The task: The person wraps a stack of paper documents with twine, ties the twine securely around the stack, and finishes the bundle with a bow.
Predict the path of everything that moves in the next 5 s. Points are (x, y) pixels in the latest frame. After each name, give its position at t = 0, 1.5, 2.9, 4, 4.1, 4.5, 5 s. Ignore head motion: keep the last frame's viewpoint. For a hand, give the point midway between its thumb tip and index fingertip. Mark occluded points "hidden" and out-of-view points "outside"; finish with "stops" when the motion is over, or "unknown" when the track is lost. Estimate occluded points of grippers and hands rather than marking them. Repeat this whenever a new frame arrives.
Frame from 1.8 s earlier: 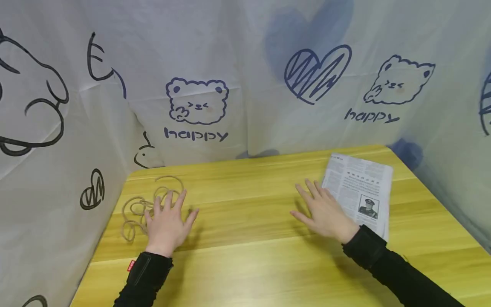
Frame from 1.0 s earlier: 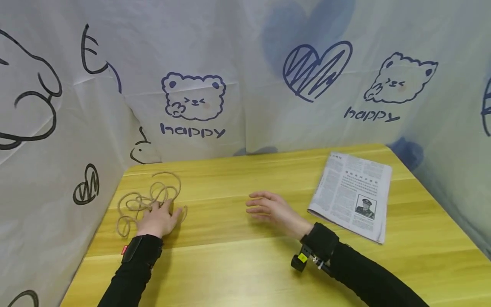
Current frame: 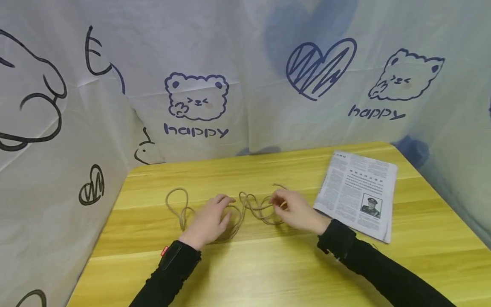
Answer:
brown twine: (239, 209) (237, 198) (240, 183) (252, 198) (252, 198) (254, 199) (251, 201)
left hand: (235, 205) (171, 197) (130, 196) (217, 227) (216, 236) (184, 240) (170, 217)
right hand: (268, 202) (304, 197) (345, 162) (321, 186) (311, 200) (299, 213) (304, 208)

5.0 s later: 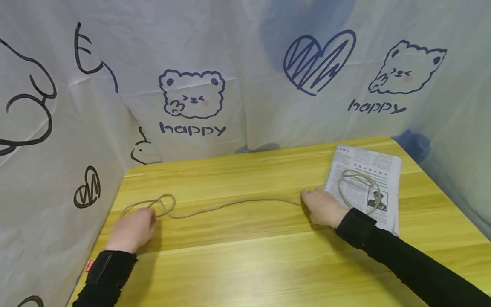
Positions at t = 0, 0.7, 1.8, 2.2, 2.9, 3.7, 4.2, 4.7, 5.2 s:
brown twine: (249, 200) (252, 202) (241, 177) (244, 185) (242, 181) (248, 190) stops
left hand: (168, 218) (200, 215) (126, 204) (128, 196) unknown
right hand: (304, 205) (306, 176) (344, 163) (357, 160) (354, 172) (333, 183) (341, 216) (327, 200) (299, 199)

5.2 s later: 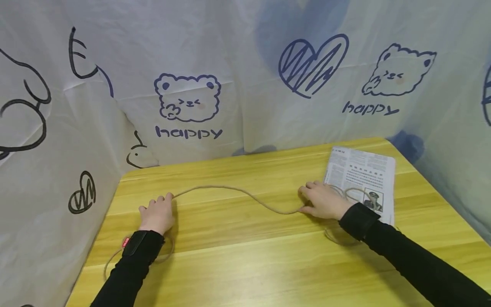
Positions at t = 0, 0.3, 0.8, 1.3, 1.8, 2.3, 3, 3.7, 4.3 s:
brown twine: (247, 194) (247, 190) (247, 191) (249, 209) (249, 210) (253, 226) (259, 230) stops
stack of newspapers: (359, 186) (359, 186) (359, 186) (359, 186) (359, 186) (359, 186) (358, 185) (357, 186) (336, 184)
left hand: (175, 202) (174, 203) (171, 200) (163, 208) (160, 215) (176, 223) (179, 204) (183, 208) (185, 213)
right hand: (295, 200) (296, 204) (304, 202) (318, 196) (322, 204) (326, 210) (314, 184) (317, 191) (312, 207)

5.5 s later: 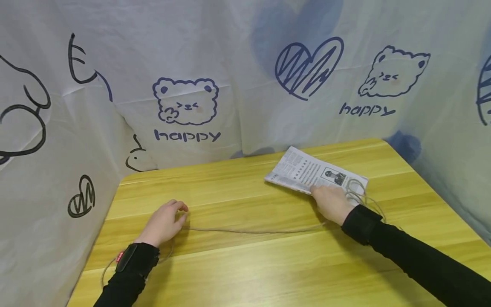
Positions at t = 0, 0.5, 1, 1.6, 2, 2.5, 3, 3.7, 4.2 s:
brown twine: (257, 232) (257, 232) (257, 232) (259, 224) (258, 217) stops
stack of newspapers: (316, 177) (309, 172) (289, 182) (257, 181) (236, 179) (225, 184) (246, 226) (256, 223) (257, 216)
left hand: (189, 210) (205, 200) (244, 179) (225, 182) (199, 181) (181, 181) (200, 190) (204, 179) (226, 204)
right hand: (310, 194) (310, 179) (298, 185) (305, 185) (320, 185) (306, 172) (287, 188) (278, 209) (274, 209)

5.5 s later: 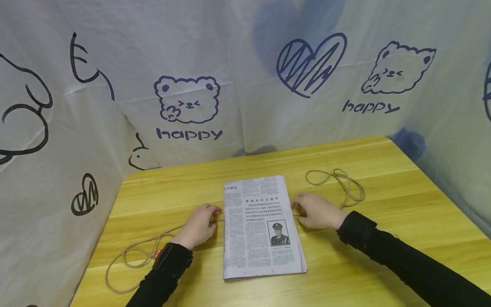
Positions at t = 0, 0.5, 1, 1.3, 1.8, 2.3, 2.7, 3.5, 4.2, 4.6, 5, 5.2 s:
brown twine: (257, 217) (257, 217) (257, 217) (257, 217) (259, 215) (259, 215) (259, 213) (260, 213) (258, 213) (260, 206) (270, 202) (278, 205)
left hand: (220, 215) (223, 214) (200, 212) (167, 231) (159, 247) (155, 250) (158, 233) (188, 199) (184, 234) (201, 204) (239, 181) (264, 191)
right hand: (290, 210) (290, 205) (306, 188) (336, 174) (343, 183) (347, 192) (338, 175) (329, 175) (326, 176) (331, 167) (332, 161) (332, 158)

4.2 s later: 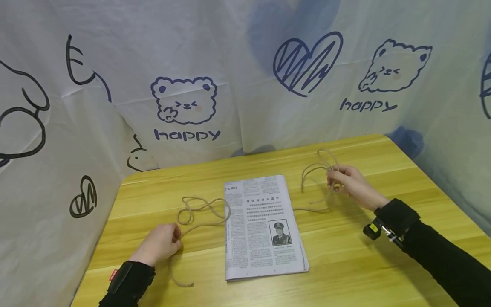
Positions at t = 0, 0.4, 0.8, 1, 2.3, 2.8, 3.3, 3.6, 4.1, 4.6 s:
brown twine: (257, 213) (258, 206) (268, 202) (276, 205) (273, 209) (285, 201) (295, 210) (296, 210) (270, 222) (266, 219)
left hand: (183, 234) (199, 205) (237, 181) (262, 190) (215, 208) (269, 188) (284, 202) (245, 200) (200, 197) (216, 204)
right hand: (324, 175) (329, 166) (330, 160) (329, 157) (322, 162) (318, 156) (318, 157) (309, 155) (247, 187) (286, 197)

